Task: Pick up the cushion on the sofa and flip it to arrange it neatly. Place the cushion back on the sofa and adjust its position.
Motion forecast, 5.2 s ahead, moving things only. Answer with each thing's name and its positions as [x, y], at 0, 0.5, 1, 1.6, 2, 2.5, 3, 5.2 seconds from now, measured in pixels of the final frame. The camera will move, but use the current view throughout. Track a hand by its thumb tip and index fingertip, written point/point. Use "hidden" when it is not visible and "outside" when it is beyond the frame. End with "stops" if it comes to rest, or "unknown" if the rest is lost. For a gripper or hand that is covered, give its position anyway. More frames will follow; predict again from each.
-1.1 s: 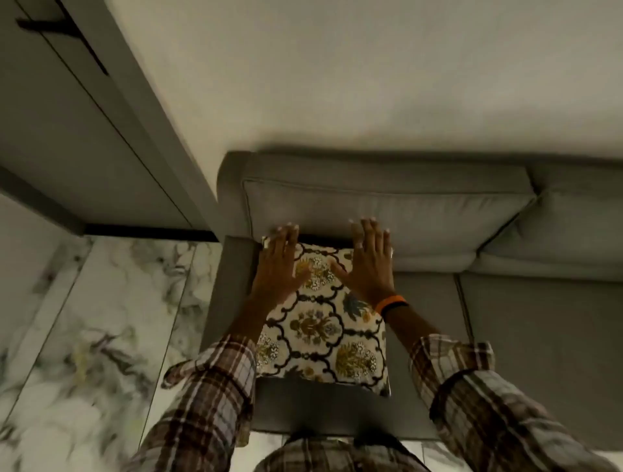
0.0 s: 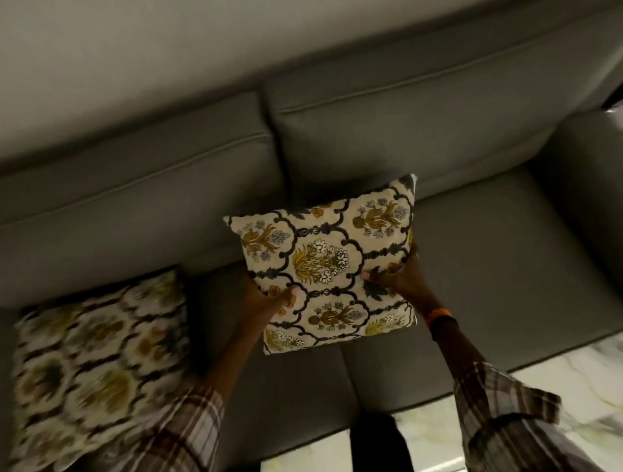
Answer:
floral patterned cushion: [328, 265] [489, 196] [522, 175] [454, 230] stops
floral patterned cushion: [97, 370] [97, 370] [97, 370] [97, 370] [97, 370] [171, 336] [254, 300] [305, 233]
left hand: [301, 292]/[267, 268] [474, 226]/[441, 193] [506, 208]/[470, 178] [403, 272]/[389, 239] [237, 335]/[211, 305] [37, 370]/[24, 377] [183, 348]/[147, 329] [285, 269]/[253, 249]
right hand: [361, 280]/[397, 236] [532, 199]/[572, 166] [560, 178]/[590, 160] [415, 264]/[439, 250] [251, 327]/[277, 296] [124, 349]/[140, 328] [240, 327]/[259, 298] [329, 245]/[341, 221]

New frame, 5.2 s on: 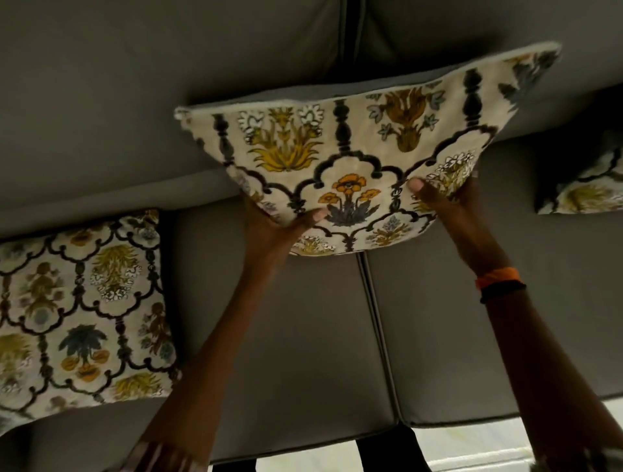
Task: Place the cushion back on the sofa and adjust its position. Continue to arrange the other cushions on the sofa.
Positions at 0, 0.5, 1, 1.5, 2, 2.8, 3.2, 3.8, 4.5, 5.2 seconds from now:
floral patterned cushion: [589, 185] [589, 185] [589, 185] [589, 185] [589, 185] [589, 185] [589, 185] [589, 185] [589, 185] outside
floral patterned cushion: [360, 156] [217, 247] [217, 247] [217, 247] [217, 247] [217, 247] [217, 247] [357, 156] [342, 184] [342, 184]
floral patterned cushion: [78, 316] [78, 316] [127, 296] [119, 214] [124, 203] [94, 209] [79, 255] [79, 255] [79, 255] hidden
left hand: [317, 214]/[267, 174] [158, 295]/[109, 269] [7, 337]/outside outside [48, 310]/[5, 285] [39, 316]/outside [284, 266]/[220, 216] [333, 223]/[272, 195] [579, 256]/[537, 215] outside
right hand: [409, 180]/[434, 139] [262, 303]/[282, 287] [66, 335]/[92, 288] [78, 296]/[108, 238] [37, 299]/[4, 278] [93, 303]/[116, 243] [350, 239]/[421, 211] [381, 203]/[459, 154] outside outside

